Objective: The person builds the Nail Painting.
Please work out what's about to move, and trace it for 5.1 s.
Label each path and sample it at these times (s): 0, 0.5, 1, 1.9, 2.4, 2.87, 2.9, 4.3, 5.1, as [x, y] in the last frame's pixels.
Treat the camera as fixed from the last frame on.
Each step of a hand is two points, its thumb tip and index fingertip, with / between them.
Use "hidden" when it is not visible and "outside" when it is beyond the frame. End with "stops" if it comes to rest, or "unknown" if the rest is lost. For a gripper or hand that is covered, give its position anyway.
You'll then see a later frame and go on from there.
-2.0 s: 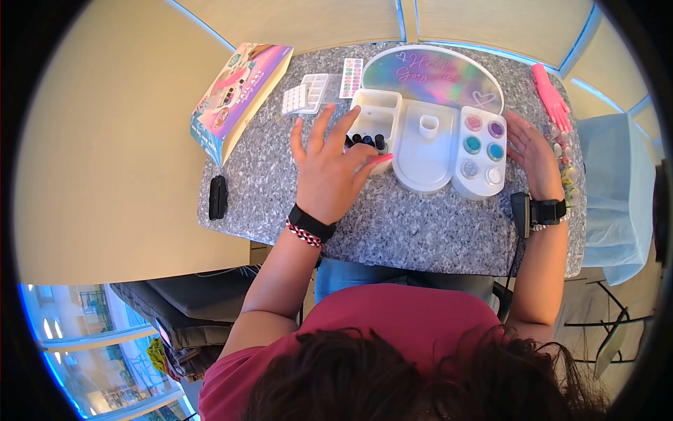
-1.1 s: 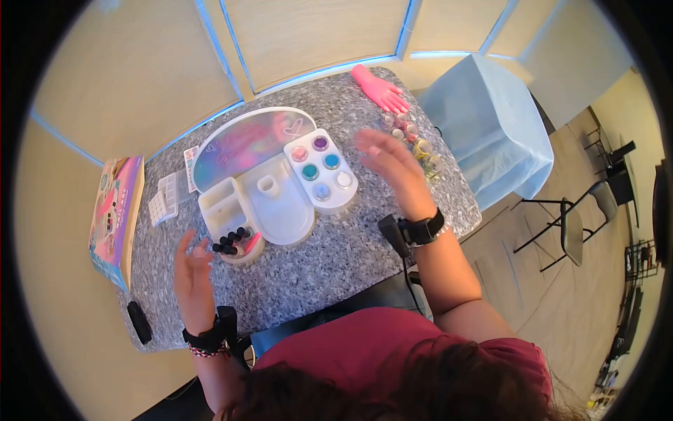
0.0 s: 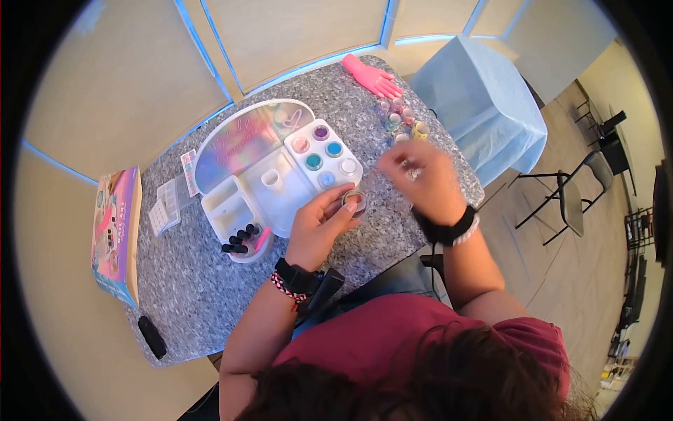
green nail foil roll: [353, 202] [348, 196] [336, 195] [337, 200] [346, 201] [356, 226] [356, 226] [343, 221] [345, 221]
yellow floral nail foil roll: [420, 132] [428, 128] [348, 197] [352, 201] [348, 200] hidden hidden hidden hidden
pink nail foil roll: [408, 116] [408, 116] [408, 116] [408, 116] [411, 115] [414, 113] [413, 113] [351, 223] hidden
left hand: [351, 201]/[352, 183] [341, 199]/[339, 176] [337, 201]/[329, 172] [332, 200]/[327, 175] [347, 207]/[338, 176] [364, 231]/[355, 201] [364, 231]/[355, 201] [336, 233]/[336, 225] [356, 240]/[360, 215]
right hand: [391, 163]/[390, 154] [416, 134]/[417, 119] [355, 207]/[347, 186] [357, 210]/[345, 189] [359, 212]/[352, 176] [412, 116]/[405, 96] [410, 117]/[403, 96] [359, 229]/[354, 224] [394, 151]/[395, 131]

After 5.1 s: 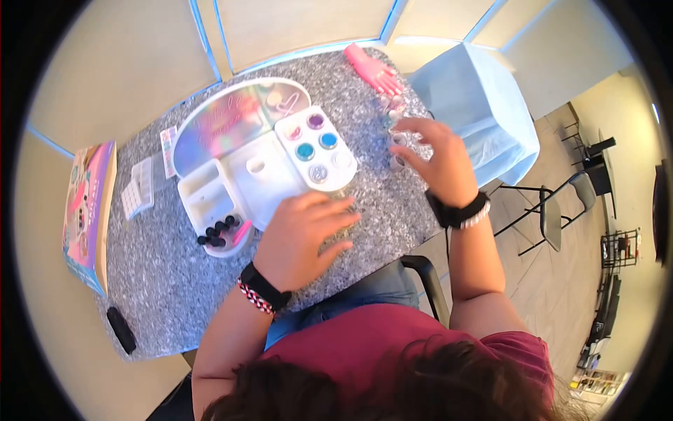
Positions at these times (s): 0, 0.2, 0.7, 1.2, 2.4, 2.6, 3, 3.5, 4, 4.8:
pink patterned nail foil roll: [396, 104] [396, 104] [411, 97] [323, 200] [337, 235] [333, 216] [342, 223] [326, 200] [338, 219] [341, 217]
left hand: [346, 241]/[353, 214] [354, 262]/[366, 220] [331, 213]/[334, 177] [328, 205]/[328, 179] [356, 250]/[350, 227] [341, 224]/[340, 201] [337, 224]/[343, 202] [317, 200]/[327, 182] [326, 218]/[336, 203] [313, 190]/[327, 185]
right hand: [396, 150]/[399, 128] [415, 114]/[409, 94] [410, 103]/[410, 77] [342, 210]/[327, 193] [351, 225]/[323, 221] [358, 218]/[344, 203] [326, 229]/[314, 201] [337, 213]/[344, 203] [344, 218]/[339, 200] [349, 225]/[339, 209]

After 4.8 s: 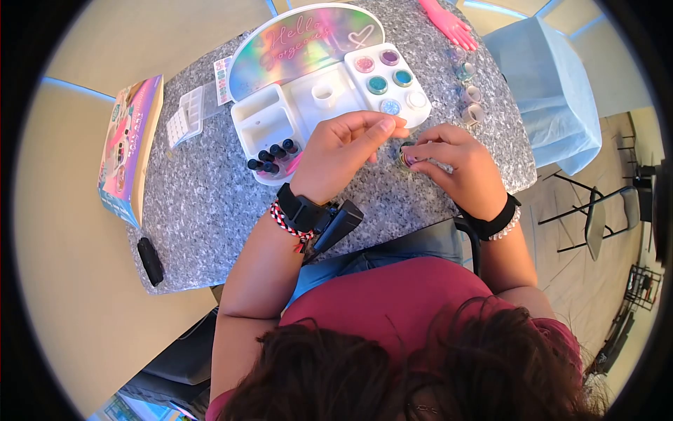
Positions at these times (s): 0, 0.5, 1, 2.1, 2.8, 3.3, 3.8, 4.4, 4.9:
green nail foil roll: [408, 157] [413, 162] [418, 167] [255, 143] [257, 139] stops
lilac dotted nail foil roll: [473, 114] [473, 114] [473, 114] [473, 114] [473, 114] [465, 128] [424, 156] [422, 164] [417, 161]
left hand: [387, 121]/[400, 121] [388, 121]/[401, 116] [395, 178]/[405, 151] [242, 145]/[259, 131] [280, 118]/[307, 92] [428, 141]/[431, 123] [421, 151]/[423, 134] [422, 153]/[422, 126] [414, 146]/[410, 116]
right hand: [418, 167]/[411, 148] [413, 188]/[406, 153] [426, 178]/[421, 158] [452, 168]/[455, 134] [501, 114]/[509, 96] [469, 140]/[479, 125] [445, 170]/[445, 145] [428, 181]/[430, 146] [433, 178]/[439, 167]

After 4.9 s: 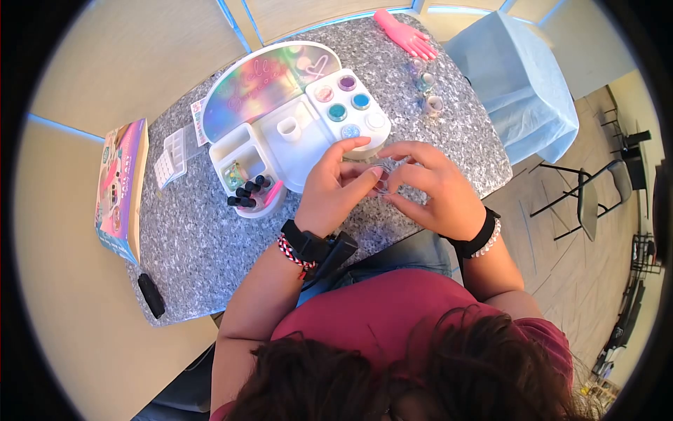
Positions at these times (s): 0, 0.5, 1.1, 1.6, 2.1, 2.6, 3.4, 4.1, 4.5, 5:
lilac dotted nail foil roll: [380, 180] [382, 175] [369, 160] [370, 162] [378, 166] [382, 166] [361, 151] [363, 154] [363, 155] [366, 161]
white floral nail foil roll: [432, 104] [418, 122] [386, 162] [381, 165] [391, 166] hidden hidden hidden hidden hidden
blue patterned nail foil roll: [425, 82] [425, 82] [425, 82] [425, 82] [425, 82] [425, 82] [380, 143] [382, 152] [380, 153] [382, 162]
left hand: [374, 167]/[370, 138] [375, 167]/[379, 154] [364, 155]/[365, 137] [365, 157]/[362, 138] [373, 162]/[368, 140] [379, 171]/[375, 143] [365, 158]/[356, 132] [371, 163]/[361, 136] stops
right hand: [394, 194]/[396, 184] [434, 125]/[428, 105] [393, 171]/[392, 146] [394, 175]/[388, 162] [395, 174]/[393, 146] [426, 97]/[426, 72] [392, 160]/[385, 139] [389, 164]/[388, 148] [386, 170]/[388, 160] [389, 178]/[390, 170]

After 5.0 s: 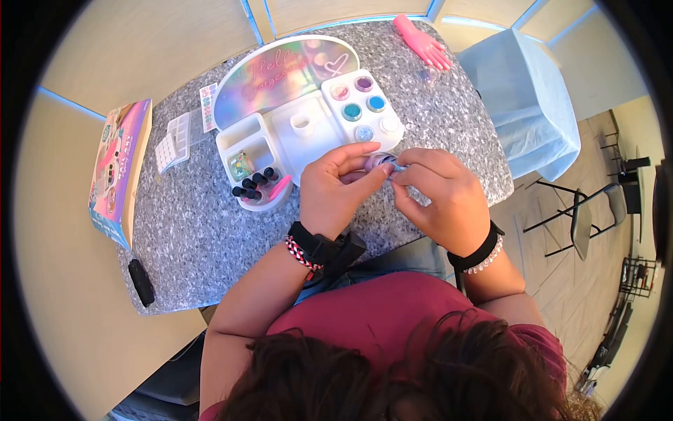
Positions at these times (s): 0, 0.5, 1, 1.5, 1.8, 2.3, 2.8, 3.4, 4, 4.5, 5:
lilac dotted nail foil roll: [379, 163] [374, 164] [372, 159] [383, 158] [385, 161] [396, 182] [393, 186] [393, 186] hidden hidden hidden
blue patterned nail foil roll: [396, 166] [398, 176] [394, 169] [385, 159] [388, 162] hidden hidden hidden hidden hidden hidden
iridescent purple nail foil roll: [430, 75] [430, 75] [430, 75] [430, 75] [430, 75] [430, 75] [437, 73] [376, 149] [409, 184] [404, 182] [400, 180]
left hand: [382, 168]/[375, 142] [383, 165]/[372, 140] [383, 164]/[369, 137] [377, 158]/[370, 131] [379, 162]/[371, 131] [372, 148]/[372, 132] [370, 151]/[383, 142] [378, 160]/[377, 139] [395, 198]/[400, 180] [400, 210]/[403, 192] [387, 174]/[402, 161]
right hand: [402, 182]/[405, 175] [400, 181]/[402, 171] [396, 174]/[398, 154] [382, 188]/[384, 128] [392, 185]/[391, 126] [408, 194]/[404, 164] [435, 78]/[433, 65] [395, 165]/[390, 144] [445, 152]/[445, 148] [404, 211]/[402, 200] [396, 186]/[412, 165]

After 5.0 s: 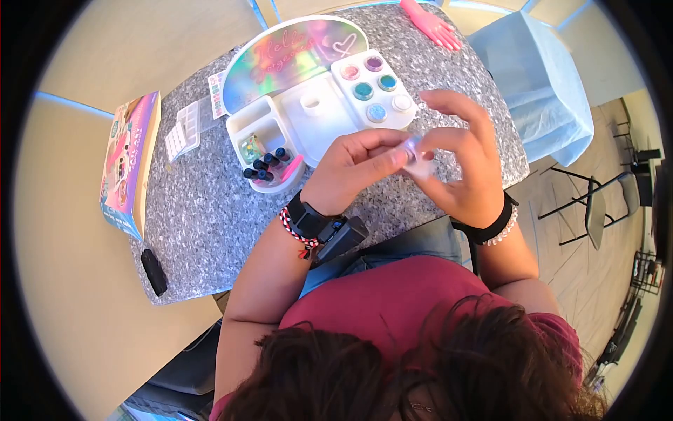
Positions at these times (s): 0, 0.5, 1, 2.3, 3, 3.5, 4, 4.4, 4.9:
lilac dotted nail foil roll: hidden hidden hidden hidden [410, 165] [400, 183] [397, 175] [332, 125] [263, 127]
left hand: [401, 148]/[415, 136] [400, 156]/[412, 148] [411, 167]/[419, 159] [407, 168]/[420, 157] [396, 153]/[399, 147] [390, 150]/[389, 142] [380, 164]/[382, 149] [213, 139]/[210, 120] [239, 160]/[233, 141]
right hand: [410, 160]/[425, 136] [430, 145]/[440, 132] [411, 190]/[414, 155] [426, 166]/[437, 153] [427, 168]/[422, 158] [417, 189]/[404, 162] [402, 188]/[404, 157] [338, 135]/[332, 108] [272, 130]/[258, 112]

